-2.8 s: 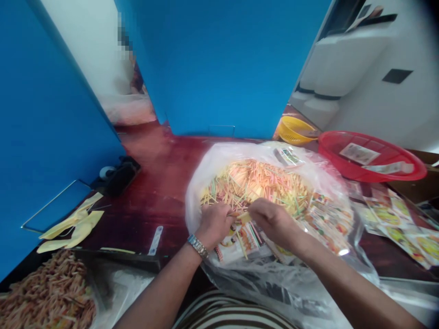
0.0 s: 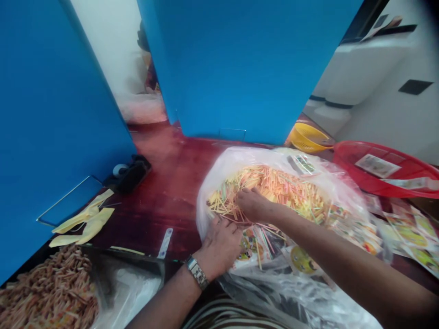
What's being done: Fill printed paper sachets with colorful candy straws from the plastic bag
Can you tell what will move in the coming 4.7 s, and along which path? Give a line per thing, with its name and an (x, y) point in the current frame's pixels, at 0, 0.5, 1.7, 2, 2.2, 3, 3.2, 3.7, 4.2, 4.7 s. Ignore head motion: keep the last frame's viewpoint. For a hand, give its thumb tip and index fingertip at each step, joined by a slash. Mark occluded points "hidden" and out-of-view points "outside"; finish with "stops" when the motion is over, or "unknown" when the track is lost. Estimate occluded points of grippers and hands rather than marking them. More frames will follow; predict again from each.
printed paper sachet: (246, 247) (246, 247) (246, 247) (246, 247) (246, 247) (246, 247) (246, 247) (246, 247) (248, 236) (250, 231)
bunch of candy straws: hidden (227, 211) (236, 202) (229, 202) (234, 203) (241, 212) (240, 222) (266, 220) (255, 220) (259, 222)
left hand: (250, 249)/(248, 228) (248, 251)/(245, 231) (226, 187)/(232, 195) (229, 189)/(239, 192) (233, 191)/(237, 194) (256, 218)/(255, 221) (256, 224)/(248, 226) unknown
right hand: (243, 211)/(241, 207) (232, 213)/(237, 209) (244, 211)/(247, 212) (237, 203)/(234, 203) (243, 201)/(235, 200) (248, 197)/(238, 191) (238, 210)/(238, 216) (268, 217)/(267, 227) (269, 226)/(259, 236) (268, 216)/(266, 223)

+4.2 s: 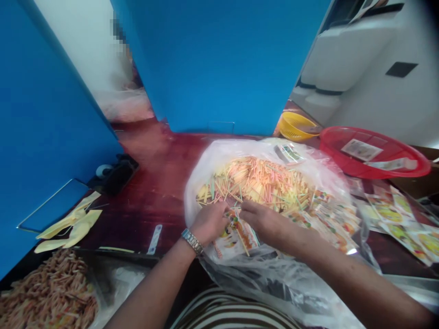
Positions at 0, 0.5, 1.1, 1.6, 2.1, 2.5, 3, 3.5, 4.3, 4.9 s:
printed paper sachet: (233, 227) (236, 222) (234, 221) (246, 219) (279, 239) stops
printed paper sachet: hidden hidden hidden (231, 237) (231, 237) (231, 237) (231, 237) (231, 237) (231, 237) (232, 222)
bunch of candy straws: hidden hidden hidden hidden hidden (221, 173) (216, 167) (228, 171) (234, 210) (237, 211)
left hand: (229, 219)/(230, 218) (236, 217)/(237, 221) (234, 215)/(238, 225) (237, 221)/(247, 212) (212, 203)/(213, 209) (203, 189)/(206, 188) (196, 184)/(197, 174) (224, 190)/(227, 185) (246, 216)/(243, 207) (230, 218)/(229, 212)
right hand: (251, 216)/(243, 225) (252, 206)/(249, 213) (252, 224)/(238, 222) (269, 225)/(258, 201) (275, 213)/(271, 212) (228, 170)/(224, 172) (221, 165)/(219, 169) (231, 167)/(229, 171) (240, 205)/(239, 215) (246, 220)/(243, 228)

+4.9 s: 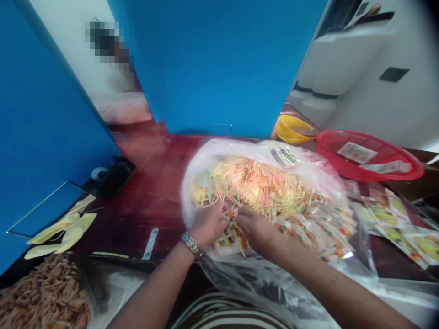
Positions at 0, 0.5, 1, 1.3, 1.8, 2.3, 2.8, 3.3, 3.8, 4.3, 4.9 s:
printed paper sachet: (230, 225) (233, 221) (232, 221) (238, 217) (268, 246) stops
bunch of candy straws: (235, 214) (245, 210) hidden hidden hidden hidden hidden hidden hidden hidden hidden
bunch of candy straws: hidden hidden hidden hidden hidden (215, 173) (227, 198) (223, 195) (222, 203) (225, 206) (227, 217)
left hand: (228, 220)/(227, 215) (233, 216)/(229, 222) (232, 218)/(239, 217) (229, 218)/(238, 212) (234, 239)/(234, 234) (234, 242)/(235, 237) (231, 186)/(237, 186) (216, 184)/(220, 189) (219, 187)/(224, 193) (222, 189)/(228, 198) (239, 221)/(241, 217)
right hand: (243, 223)/(241, 231) (253, 208)/(247, 212) (253, 222)/(238, 218) (278, 223)/(266, 199) (265, 204)/(262, 204) (220, 169)/(218, 171) (225, 196)/(231, 201) (229, 188)/(224, 189) (223, 207)/(217, 212) (228, 211)/(225, 217) (227, 211)/(226, 219)

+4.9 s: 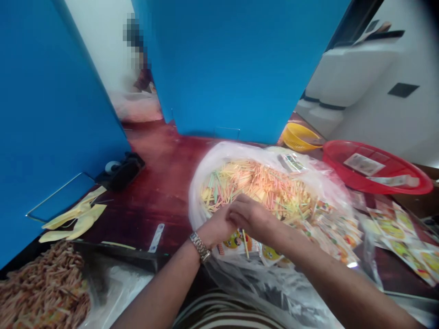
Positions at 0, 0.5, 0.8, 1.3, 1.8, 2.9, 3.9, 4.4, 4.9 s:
printed paper sachet: (235, 242) (235, 242) (234, 234) (236, 226) (241, 219) (271, 249) stops
bunch of candy straws: (232, 218) (252, 215) (264, 219) (244, 218) hidden hidden hidden hidden hidden
bunch of candy straws: hidden hidden hidden hidden hidden hidden (219, 176) (229, 202) (223, 190)
left hand: (244, 223)/(246, 219) (244, 222)/(242, 205) (235, 224)/(231, 222) (235, 220)/(233, 222) (237, 216)/(240, 225) (243, 235)/(246, 230) (233, 224)/(237, 219) (232, 193)/(237, 196) (235, 191)/(233, 196)
right hand: (232, 212)/(232, 220) (253, 216)/(253, 225) (266, 220)/(265, 229) (254, 224)/(250, 233) (262, 218)/(248, 216) (293, 241)/(283, 224) (220, 174)/(221, 177) (229, 216)/(227, 212) (228, 189)/(227, 191)

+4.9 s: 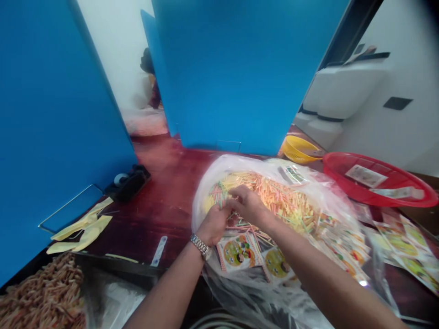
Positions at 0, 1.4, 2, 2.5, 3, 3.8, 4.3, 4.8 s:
printed paper sachet: (237, 253) (237, 253) (237, 253) (242, 251) (239, 242) (240, 242) (238, 243) (229, 246)
bunch of candy straws: (227, 201) (241, 224) (238, 227) (261, 228) (246, 232) (253, 226) hidden hidden
left hand: (238, 202)/(237, 207) (252, 233)/(252, 217) (252, 235)/(243, 242) (249, 244)/(245, 229) (239, 239)/(236, 240) (240, 232)/(239, 239) (237, 234)/(243, 235) (223, 238)/(230, 232)
right hand: (232, 200)/(230, 202) (244, 224)/(240, 228) (239, 219)/(233, 211) (262, 232)/(263, 245) (252, 234)/(253, 247) (268, 227)/(257, 224) (266, 233)/(250, 231) (243, 211)/(238, 211)

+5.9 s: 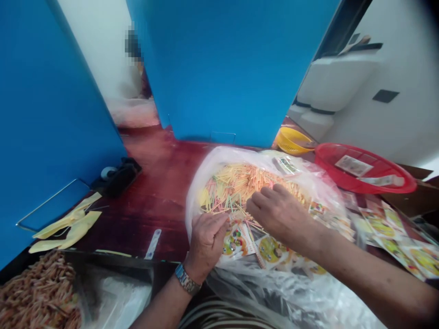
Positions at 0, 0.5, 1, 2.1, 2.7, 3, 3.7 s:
printed paper sachet: (235, 238) (230, 237) (221, 223) (294, 246) hidden hidden hidden
stack of filled printed sachets: (296, 256) (296, 256) (296, 256) (313, 247) (313, 248) (304, 240) (304, 240)
left hand: (228, 224)/(233, 218) (220, 223)/(226, 216) (210, 221)/(214, 213) (284, 260)/(299, 229) (305, 271)/(302, 225) (311, 265)/(280, 209) (306, 270)/(276, 203)
right hand: (251, 209)/(254, 214) (240, 210)/(245, 218) (233, 190)/(231, 190) (330, 239)/(326, 221) (334, 244)/(327, 225) unknown

